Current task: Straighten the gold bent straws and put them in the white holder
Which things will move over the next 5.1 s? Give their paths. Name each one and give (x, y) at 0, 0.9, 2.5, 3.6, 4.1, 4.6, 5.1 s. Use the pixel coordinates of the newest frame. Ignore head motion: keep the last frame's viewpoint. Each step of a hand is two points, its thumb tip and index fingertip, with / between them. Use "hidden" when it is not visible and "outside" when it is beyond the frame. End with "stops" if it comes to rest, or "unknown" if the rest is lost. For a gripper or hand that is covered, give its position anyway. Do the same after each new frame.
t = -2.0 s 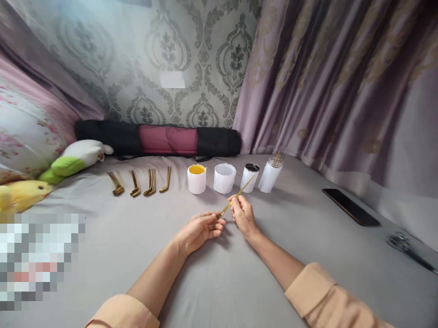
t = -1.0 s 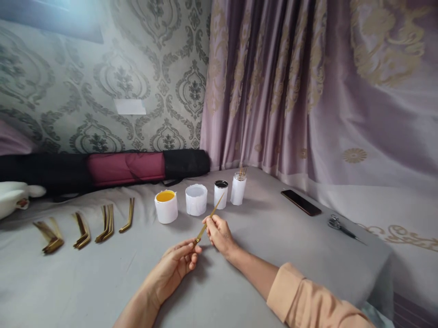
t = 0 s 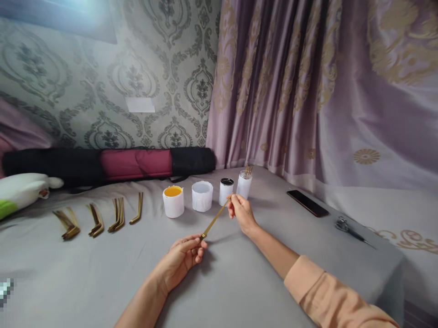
gold bent straw: (217, 217) (218, 218) (269, 155) (258, 159) (254, 167) (250, 170) (248, 172)
left hand: (202, 241)/(204, 236) (201, 239)/(204, 235) (194, 235)/(197, 230) stops
right hand: (232, 195)/(228, 200) (237, 194)/(235, 198) (288, 135)/(283, 141) (270, 141)/(266, 145) (263, 151)/(259, 155) (257, 159)/(254, 163) (254, 162)/(252, 166)

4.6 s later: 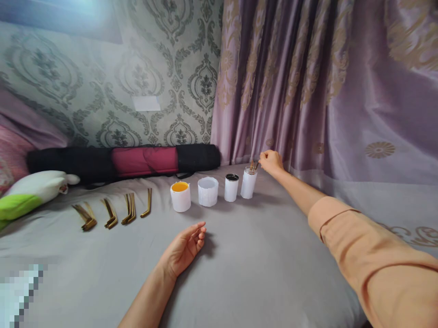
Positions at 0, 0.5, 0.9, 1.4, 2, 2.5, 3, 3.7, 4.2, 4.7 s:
right hand: (262, 154)/(259, 159) (259, 158)/(257, 162) (259, 160)/(256, 164) (258, 161)/(255, 166) (257, 163)/(256, 166) (259, 163)/(257, 165) (263, 162)/(262, 164) (264, 169)/(262, 172) (259, 179)/(258, 181) (245, 190)/(244, 193)

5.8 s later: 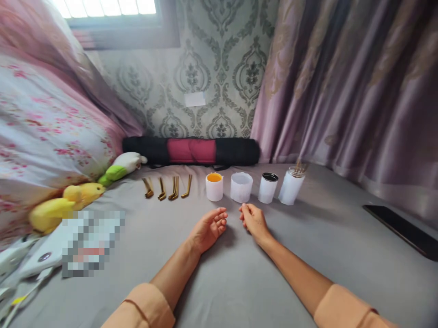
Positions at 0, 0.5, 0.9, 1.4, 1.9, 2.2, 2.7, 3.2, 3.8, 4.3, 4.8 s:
left hand: (221, 211)/(225, 209) (222, 211)/(223, 210) (206, 205)/(205, 205) (193, 199)/(191, 200) (187, 195)/(186, 196) (185, 193)/(185, 194) (184, 192)/(185, 194) (186, 192)/(185, 194) (189, 192)/(186, 196) (190, 194)/(186, 197) (187, 195)/(187, 197)

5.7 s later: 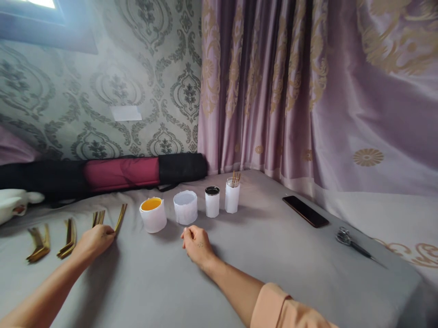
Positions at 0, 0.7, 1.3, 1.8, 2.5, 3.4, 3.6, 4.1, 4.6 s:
gold bent straw: (120, 219) (120, 219) (121, 219) (122, 217) (126, 218) (124, 224) (124, 226) (118, 226) (142, 219)
left hand: (114, 234)/(116, 237) (113, 233)/(114, 237) (114, 232)/(114, 236) (119, 223)/(120, 228) (125, 233)/(130, 227) (130, 239)/(132, 230) (133, 240)/(135, 231) (139, 245)/(141, 235) (155, 259)/(157, 245)

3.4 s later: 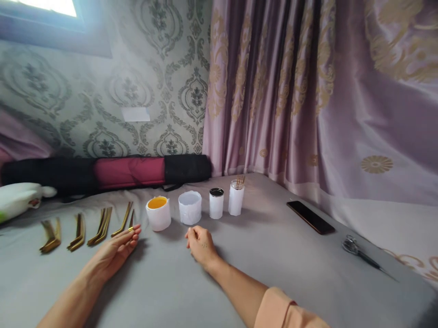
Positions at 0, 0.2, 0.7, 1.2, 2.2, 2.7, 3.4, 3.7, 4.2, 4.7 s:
gold bent straw: (132, 220) (132, 223) (129, 222) (151, 216) (173, 218) (179, 227) (182, 232) (183, 232) (188, 231) (188, 233)
left hand: (136, 235)/(139, 227) (139, 237)/(141, 228) (146, 242)/(148, 232) (161, 256)/(163, 243) (157, 259)/(169, 247) (155, 264)/(170, 249) (156, 266)/(170, 254) (157, 266)/(170, 255) (164, 258)/(169, 255) (167, 255)/(173, 253)
right hand: (191, 228)/(186, 237) (190, 228)/(186, 237) (189, 228)/(185, 238) (188, 229)/(185, 239) (179, 238)/(177, 238) (180, 245)/(176, 238) (177, 239)/(175, 239) (177, 238)/(175, 240) (182, 237)/(179, 237) (183, 237)/(180, 238)

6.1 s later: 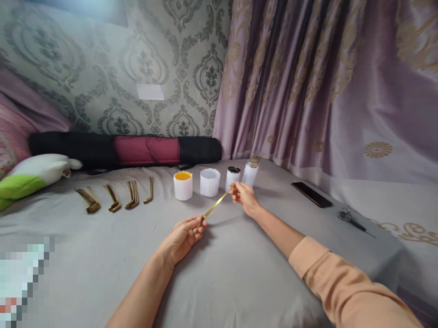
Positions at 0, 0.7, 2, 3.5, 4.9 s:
gold bent straw: (218, 202) (217, 202) (253, 184) (274, 146) (257, 154)
right hand: (236, 182)/(232, 186) (236, 182)/(234, 186) (276, 165)/(274, 168) (295, 123)/(292, 128) (263, 137)/(259, 140)

